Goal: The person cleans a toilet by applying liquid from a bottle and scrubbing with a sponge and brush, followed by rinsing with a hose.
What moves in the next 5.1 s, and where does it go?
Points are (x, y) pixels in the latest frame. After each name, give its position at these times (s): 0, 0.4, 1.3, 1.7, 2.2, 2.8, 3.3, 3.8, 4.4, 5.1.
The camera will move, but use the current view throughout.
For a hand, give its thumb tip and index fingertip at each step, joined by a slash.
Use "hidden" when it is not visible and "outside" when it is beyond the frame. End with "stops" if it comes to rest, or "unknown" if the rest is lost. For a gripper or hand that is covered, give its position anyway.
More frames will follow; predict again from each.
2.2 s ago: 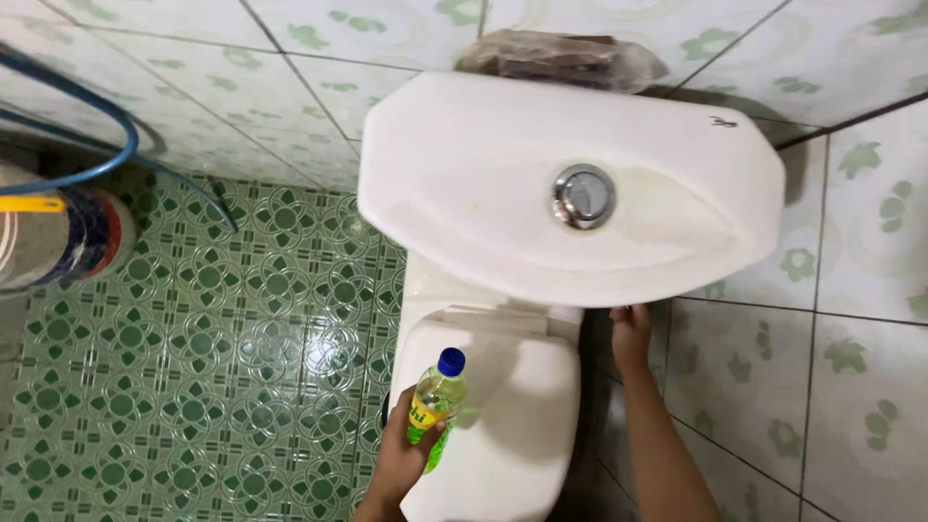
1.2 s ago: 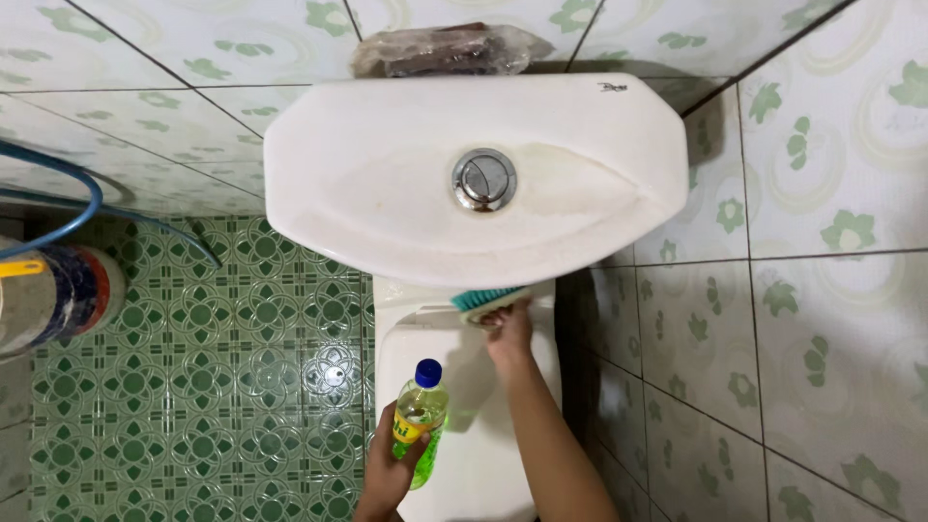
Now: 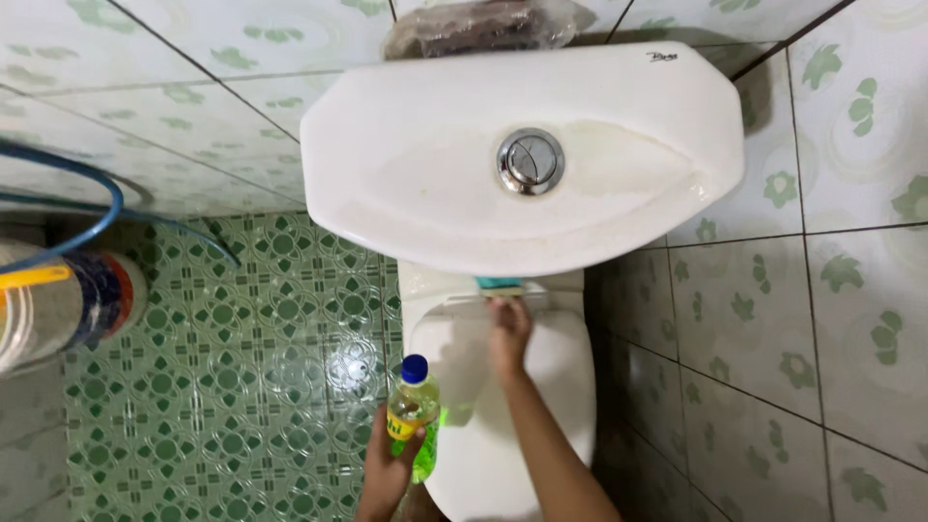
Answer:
bottle of green liquid with blue cap: (413, 418) (397, 411) (352, 417) (357, 425) (366, 426) (383, 415) (420, 399) (486, 388) (531, 391) (508, 430)
scrub brush with teal bristles: (500, 287) (480, 290) (460, 288) (412, 274) (433, 276) (482, 279) (572, 278) (676, 237) (690, 232) (597, 265)
left hand: (421, 429)/(402, 400) (406, 426)/(387, 396) (369, 433)/(351, 401) (374, 439)/(357, 408) (384, 441)/(364, 410) (398, 431)/(380, 400) (428, 417)/(409, 387) (484, 409)/(466, 376) (524, 408)/(505, 374) (508, 433)/(484, 396)
right hand: (501, 300)/(496, 299) (480, 309)/(473, 312) (484, 305)/(476, 302) (443, 300)/(437, 296) (467, 300)/(458, 299) (517, 289)/(510, 287) (603, 257)/(591, 263) (716, 231)/(691, 239) (723, 246)/(694, 258) (651, 266)/(628, 278)

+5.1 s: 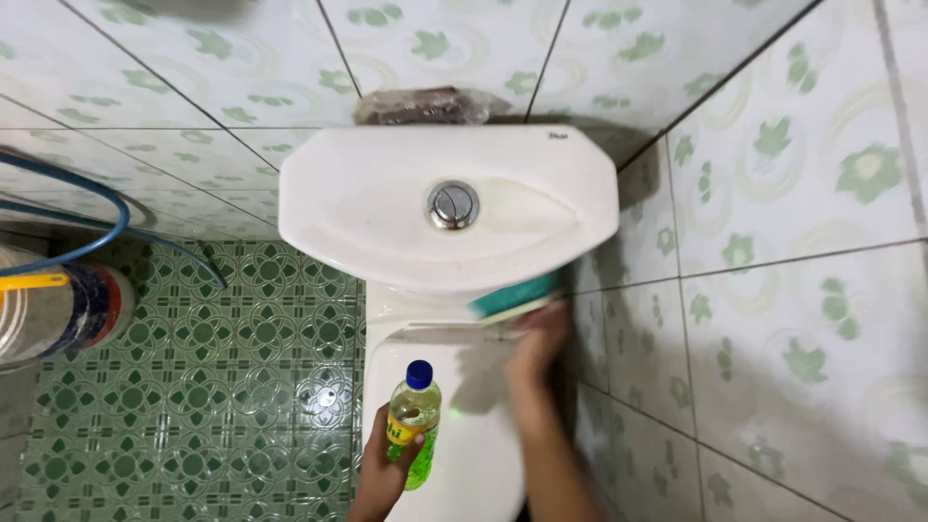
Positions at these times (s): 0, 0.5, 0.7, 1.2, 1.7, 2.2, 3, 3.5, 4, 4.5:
bottle of green liquid with blue cap: (413, 423) (344, 398) (276, 316) (206, 49) (311, 119) (300, 121) (300, 121) (300, 121) hidden hidden
scrub brush with teal bristles: (515, 300) (468, 309) (434, 205) (407, 121) (419, 146) (379, 151) (379, 151) (379, 151) hidden hidden
left hand: (424, 436)/(409, 404) (378, 402)/(348, 360) (347, 327)/(306, 277) (314, 119)/(256, 66) (366, 166)/(297, 127) (346, 253)/(304, 225) (194, 494)/(200, 481) outside outside outside
right hand: (557, 304)/(539, 313) (490, 306)/(482, 315) (447, 252)/(454, 236) (443, 177)/(430, 165) (450, 219)/(447, 170) (390, 252)/(383, 205) (210, 442)/(209, 424) outside outside outside

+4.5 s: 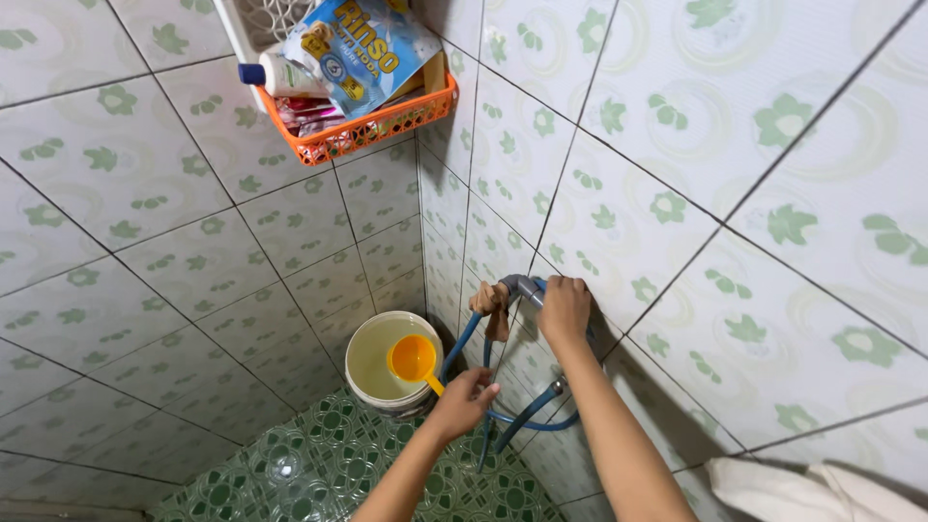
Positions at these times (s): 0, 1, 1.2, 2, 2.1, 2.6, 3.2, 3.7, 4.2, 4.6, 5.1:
long blue water hose: (536, 425) (520, 428) (522, 419) (507, 387) (506, 424) (537, 457) (559, 451) (518, 450) (501, 502) outside outside
left hand: (498, 388)/(491, 375) (547, 387)/(551, 388) (512, 458)/(518, 456) (513, 416)/(511, 419) (509, 460)/(508, 459) (478, 507)/(476, 492) (498, 303)/(488, 294) (503, 297)/(487, 300) (500, 306)/(486, 310) (528, 426)/(527, 401) outside
right hand: (550, 306)/(553, 287) outside (565, 420)/(544, 420) (490, 517)/(488, 504) (529, 459)/(516, 448) (564, 393)/(559, 414) (545, 418)/(534, 434) (499, 412)/(485, 426) (499, 463)/(481, 478) outside outside

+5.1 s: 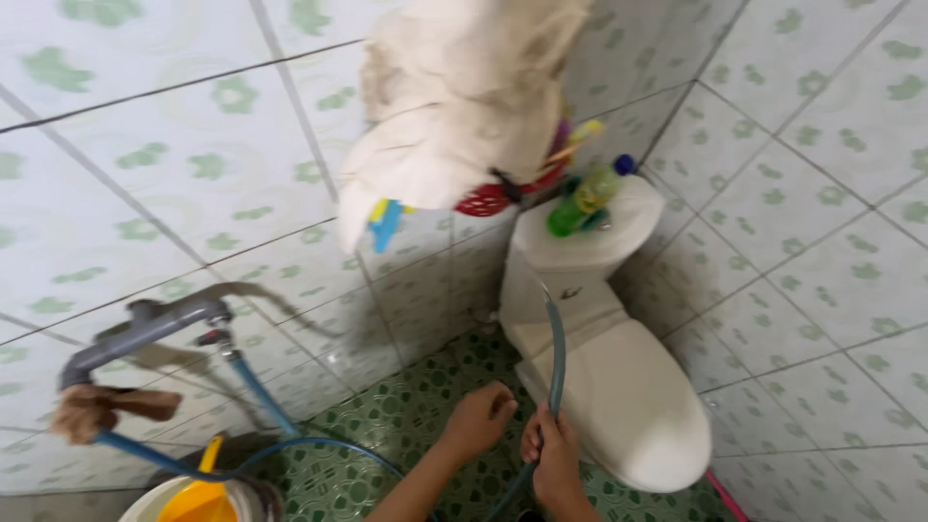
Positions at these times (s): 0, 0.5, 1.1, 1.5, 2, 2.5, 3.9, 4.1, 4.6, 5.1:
bottle of green liquid with blue cap: (589, 197) (589, 197) (589, 197) (586, 199) (567, 208) (620, 237) (534, 235) (526, 250) (531, 256) (540, 256)
scrub brush with teal bristles: (593, 219) (593, 219) (593, 219) (593, 219) (592, 219) (571, 215) hidden (494, 245) (498, 253) (506, 250)
long blue water hose: (392, 468) (534, 461) (552, 409) (550, 345) (538, 319) (533, 326) (596, 326) (590, 327) (587, 333) (600, 333)
left hand: (512, 403)/(507, 405) (606, 387)/(602, 392) (630, 277)/(623, 279) (637, 197)/(602, 173) (609, 190)/(585, 179) (658, 212)/(626, 209) (584, 209)/(565, 202) (575, 224)/(556, 216) (582, 232)/(563, 223) (590, 235)/(574, 224)
right hand: (544, 401)/(541, 425) (649, 352)/(652, 377) (683, 315)/(685, 339) (705, 277)/(705, 301) (691, 273)/(695, 292) (702, 282)/(707, 298) (681, 258)/(691, 277) (673, 251)/(687, 271) (685, 239)/(689, 259) (678, 263)/(691, 283)

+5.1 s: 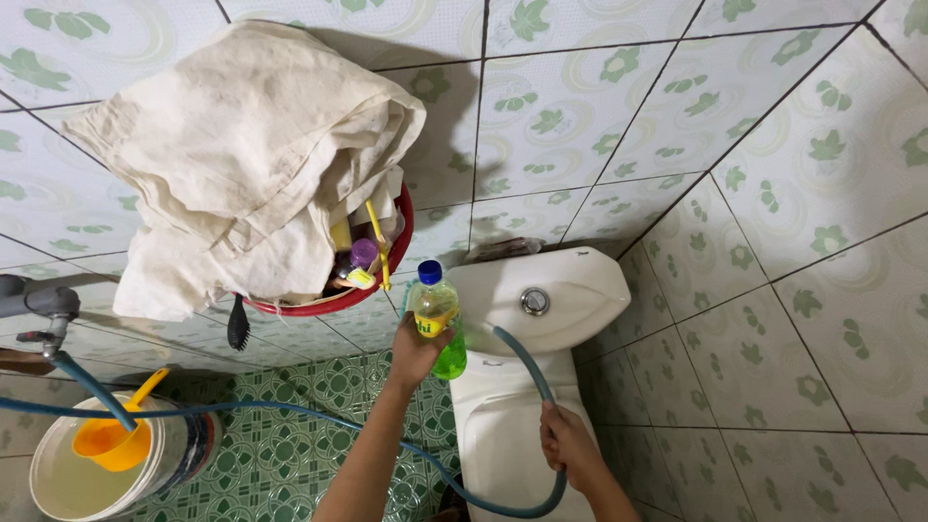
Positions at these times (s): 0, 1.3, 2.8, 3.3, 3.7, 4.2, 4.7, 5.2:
bottle of green liquid with blue cap: (438, 319) (376, 349) (417, 330) (470, 276) (497, 262) (513, 259) (540, 249) (551, 234)
scrub brush with teal bristles: (405, 302) (409, 329) (445, 310) (437, 253) (452, 263) (459, 259) (467, 264) (467, 264)
long blue water hose: (413, 448) (373, 438) (400, 442) (423, 446) (368, 416) (370, 404) (367, 408) (379, 413)
left hand: (450, 333)/(443, 313) (369, 351)/(375, 324) (411, 333)/(422, 311) (481, 291)/(467, 269) (507, 273)/(492, 251) (521, 271)/(514, 256) (544, 268)/(532, 241) (541, 257)/(523, 229)
right hand: (550, 397)/(552, 428) (493, 391)/(500, 422) (563, 393)/(563, 422) (602, 383)/(596, 410) (601, 386)/(592, 412) (610, 386)/(597, 411) (623, 405)/(609, 429) (630, 424)/(616, 451)

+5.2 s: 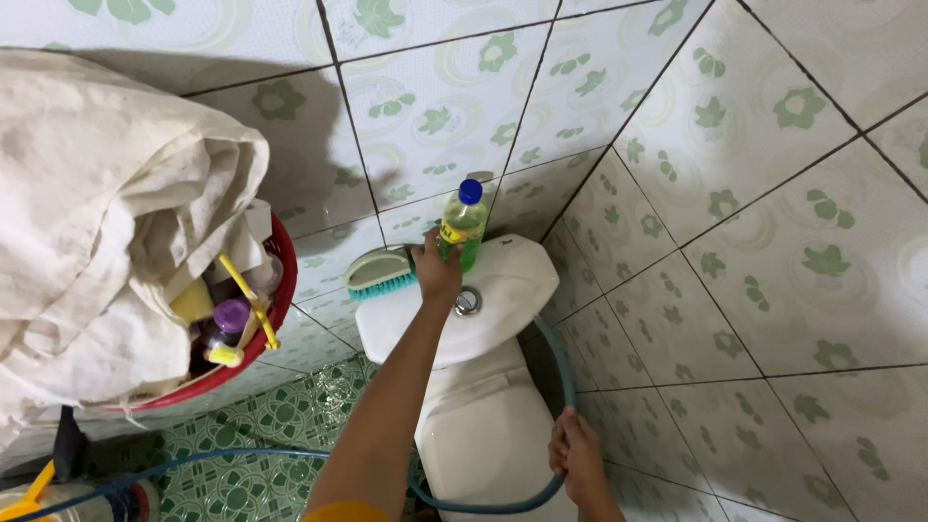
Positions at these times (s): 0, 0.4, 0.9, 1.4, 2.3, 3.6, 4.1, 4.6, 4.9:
long blue water hose: (312, 452) (347, 464) (340, 500) outside outside outside outside outside outside
left hand: (460, 251)/(437, 226) (469, 306)/(475, 314) (425, 339)/(427, 339) (407, 404)/(401, 413) (365, 478)/(364, 481) (440, 467)/(435, 473) (488, 456)/(482, 462) stops
right hand: (570, 404)/(561, 433) (538, 420)/(540, 450) (527, 443)/(534, 475) (547, 467)/(551, 500) (469, 452)/(465, 477) (609, 426)/(602, 449) (649, 400)/(641, 423) (653, 379)/(647, 403) (657, 364)/(650, 389)

